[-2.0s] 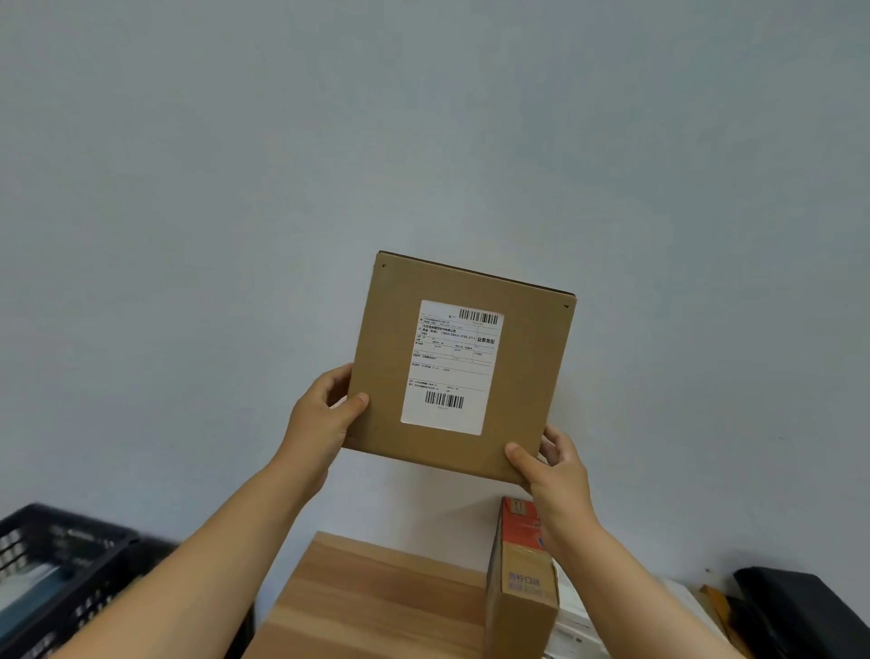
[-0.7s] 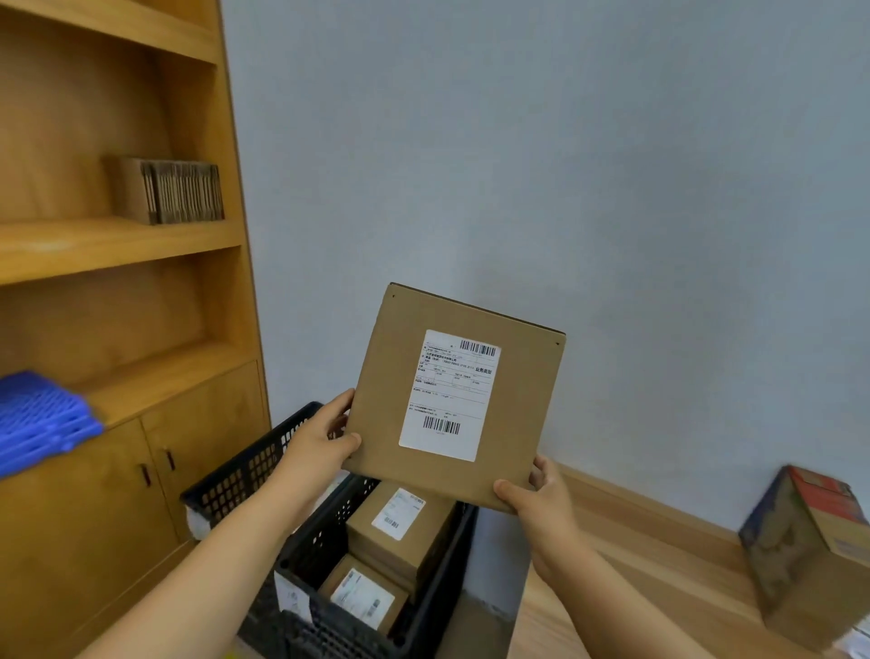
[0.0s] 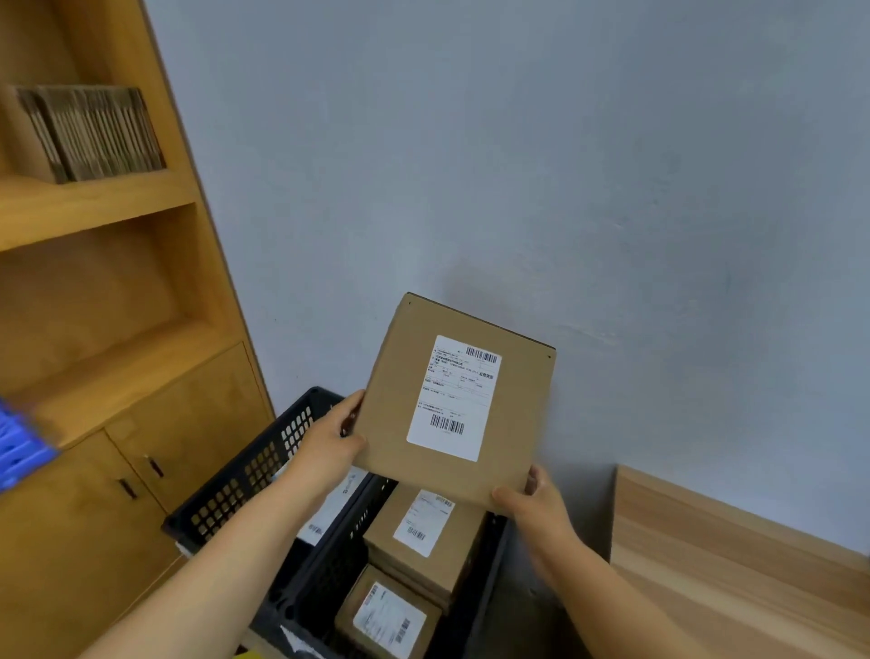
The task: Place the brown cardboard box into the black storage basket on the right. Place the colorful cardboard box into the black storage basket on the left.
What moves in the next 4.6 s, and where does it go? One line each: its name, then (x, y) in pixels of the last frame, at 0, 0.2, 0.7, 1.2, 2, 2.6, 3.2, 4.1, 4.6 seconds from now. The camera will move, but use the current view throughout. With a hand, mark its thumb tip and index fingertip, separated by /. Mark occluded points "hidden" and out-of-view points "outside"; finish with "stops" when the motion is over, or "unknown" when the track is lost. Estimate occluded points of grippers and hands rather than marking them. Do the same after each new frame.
plain brown cardboard box: (455, 399) (452, 397) (436, 457) (429, 488) (429, 497) (425, 492) (454, 488) stops
left hand: (359, 436)/(364, 386) (373, 418)/(379, 383) (376, 447)/(390, 435) (374, 472)/(390, 458) (374, 505)/(401, 484) (377, 502)/(402, 482) (489, 492)/(506, 487) outside outside
right hand: (492, 492)/(508, 461) (487, 465)/(505, 442) (466, 497)/(480, 491) (449, 524)/(465, 522) (440, 536)/(471, 533) (446, 530)/(468, 520) (539, 528)/(543, 515) outside outside

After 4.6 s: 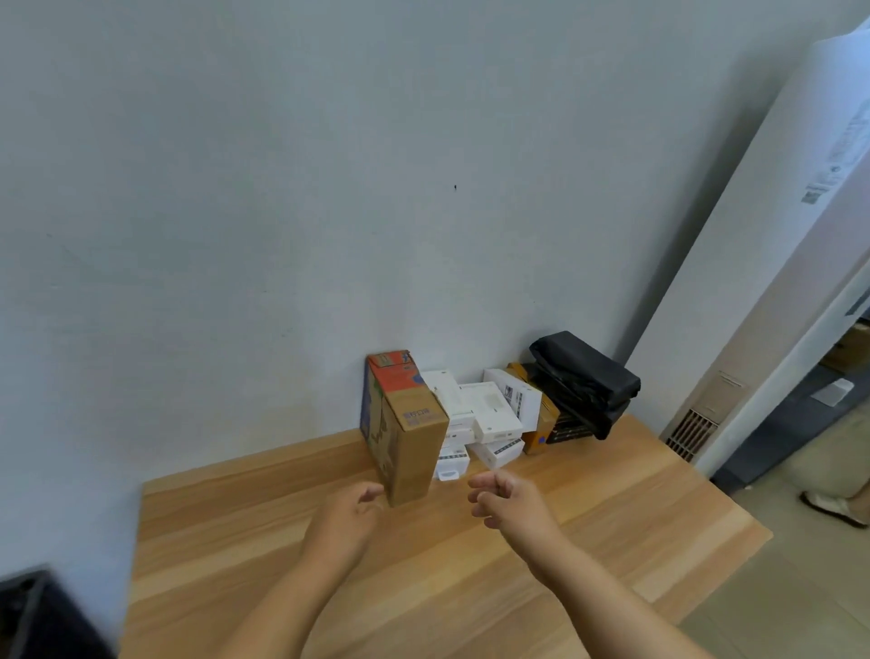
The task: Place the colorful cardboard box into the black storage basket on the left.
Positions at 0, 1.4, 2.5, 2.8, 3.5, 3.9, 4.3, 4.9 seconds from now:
colorful printed cardboard box: (402, 425) (381, 404) (363, 263) (382, 229) (389, 271) (400, 236) (409, 214) (380, 250)
left hand: (376, 502)/(386, 484) (353, 432)/(348, 416) (334, 265)/(305, 236) (307, 257)/(322, 225) (355, 251)/(342, 216) (389, 235)/(264, 195) (439, 261)/(362, 230) (410, 281)/(367, 249)
right hand: (483, 497)/(468, 483) (417, 397)/(433, 383) (478, 289)/(459, 254) (492, 254)/(472, 249) (483, 271)/(470, 252) (483, 271)/(460, 264) (482, 269)/(456, 257) (489, 301)/(479, 275)

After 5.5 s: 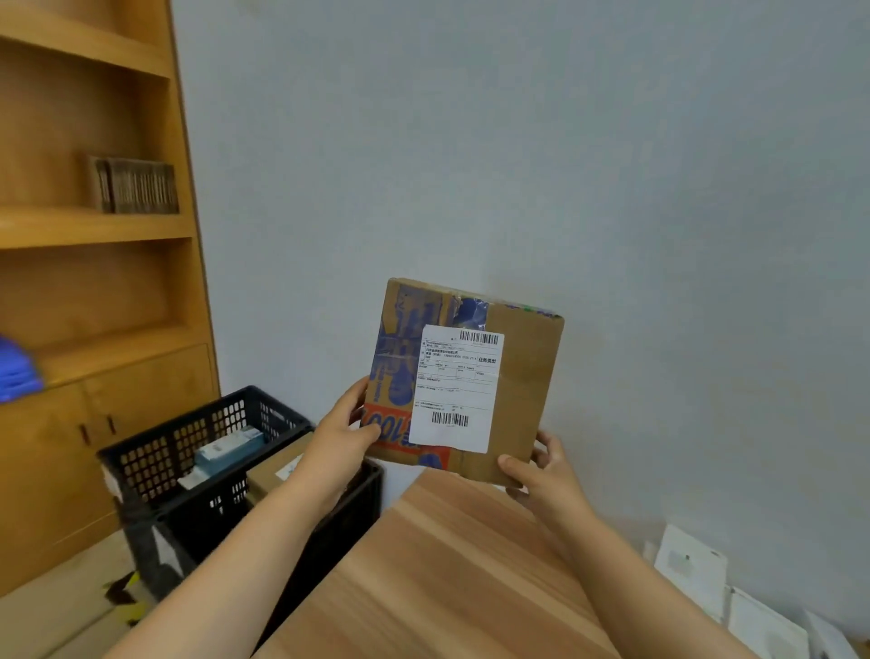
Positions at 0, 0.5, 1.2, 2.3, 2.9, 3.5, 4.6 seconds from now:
colorful printed cardboard box: (462, 382) (213, 398) (128, 345) (202, 341) (226, 417) (237, 447) (247, 465)
left hand: (374, 427)/(382, 378) (72, 440)/(85, 389) outside/(9, 334) (138, 330)/(153, 317) (180, 397)/(199, 392) (199, 438)/(213, 434) (205, 451)/(229, 441)
right hand: (500, 457)/(522, 427) (225, 475)/(254, 445) (136, 402)/(164, 381) (185, 353)/(198, 350) (191, 420)/(219, 419) (219, 437)/(244, 426) (222, 474)/(240, 449)

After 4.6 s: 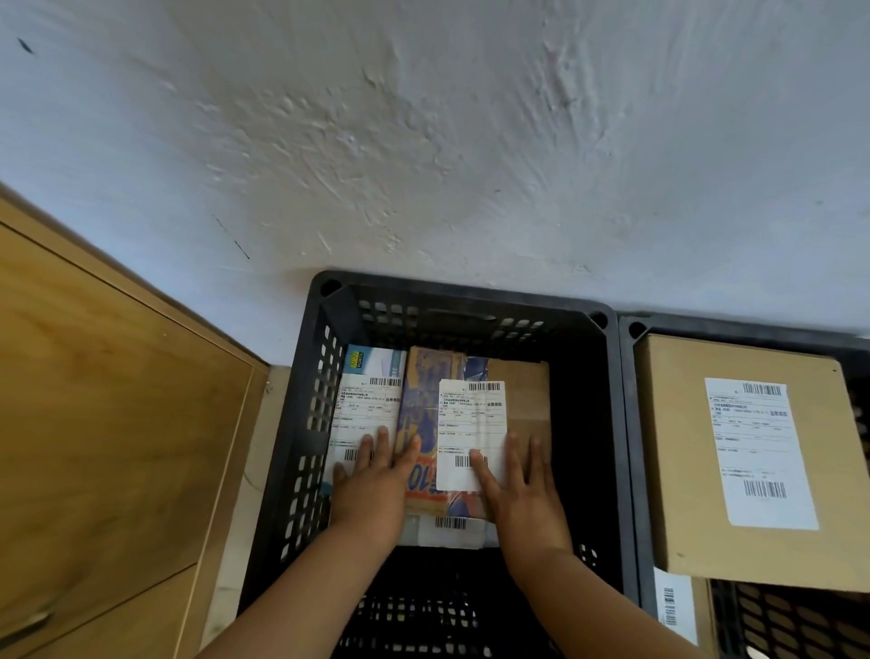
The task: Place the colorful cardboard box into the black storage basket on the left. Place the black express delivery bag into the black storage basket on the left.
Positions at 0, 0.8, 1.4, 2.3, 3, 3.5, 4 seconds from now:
left hand: (392, 487)/(414, 426) (426, 502)/(443, 423) unknown
right hand: (500, 517)/(479, 440) (557, 516)/(551, 472) unknown

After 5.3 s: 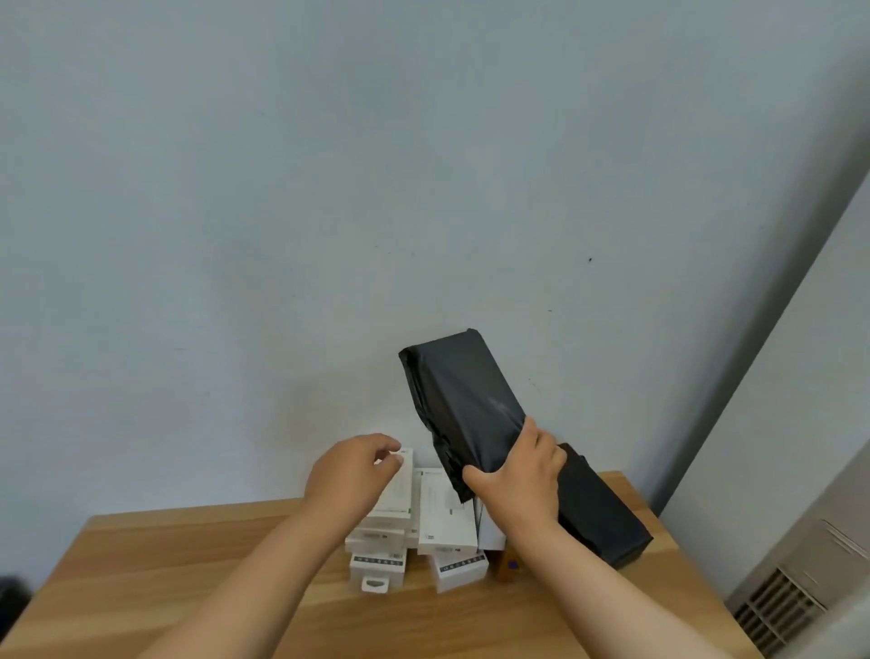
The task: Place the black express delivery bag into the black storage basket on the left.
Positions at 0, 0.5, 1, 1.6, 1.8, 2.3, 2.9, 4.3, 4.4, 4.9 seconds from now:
black express delivery bag: (465, 408) (326, 338) (288, 333) (293, 291) (283, 313) (267, 321) (246, 336) outside outside outside
left hand: (397, 449)/(399, 436) (306, 369)/(277, 349) (232, 350)/(202, 305) (144, 328)/(181, 289) (121, 285)/(179, 294) (169, 358)/(168, 326) (123, 307)/(144, 322) outside outside unknown
right hand: (468, 463)/(530, 415) (296, 428)/(384, 360) (313, 338)/(294, 343) (309, 322)/(290, 322) (307, 295)/(289, 306) (272, 313)/(283, 312) (233, 374)/(270, 329) outside outside outside

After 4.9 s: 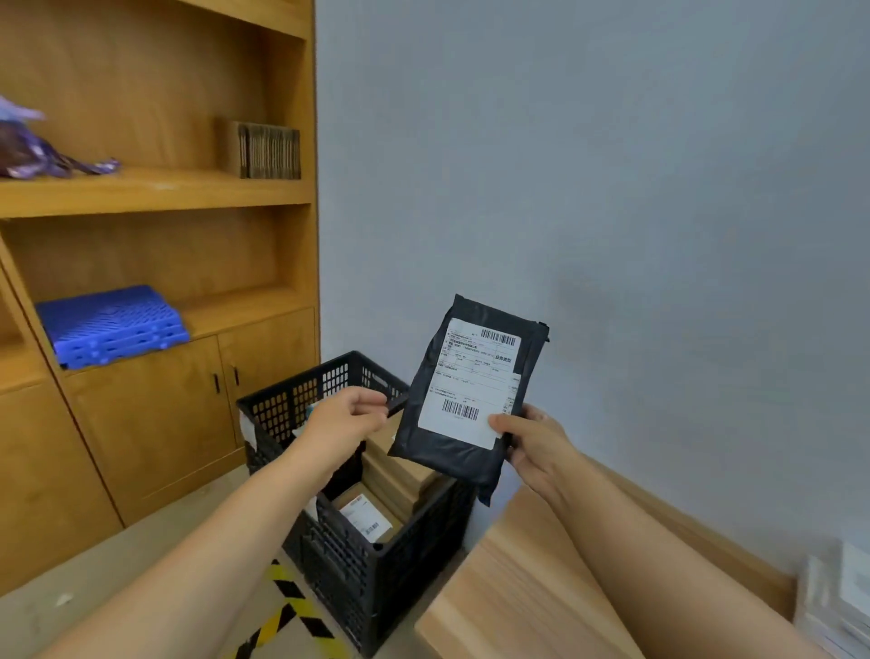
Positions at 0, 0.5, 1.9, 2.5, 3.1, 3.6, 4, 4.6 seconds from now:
black express delivery bag: (470, 394) (274, 356) (300, 305) (287, 309) (295, 381) (295, 432) (295, 441) (297, 431)
left hand: (383, 413)/(388, 396) (194, 370)/(202, 358) (276, 310)/(308, 284) (271, 319)/(301, 297) (262, 391)/(291, 385) (279, 435)/(304, 424) (278, 442)/(304, 429) (289, 425)/(312, 416)
right hand: (485, 427)/(489, 404) (285, 383)/(301, 366) (311, 312)/(331, 307) (296, 311)/(319, 308) (289, 393)/(319, 375) (295, 449)/(310, 432) (292, 462)/(304, 445) (305, 438)/(320, 428)

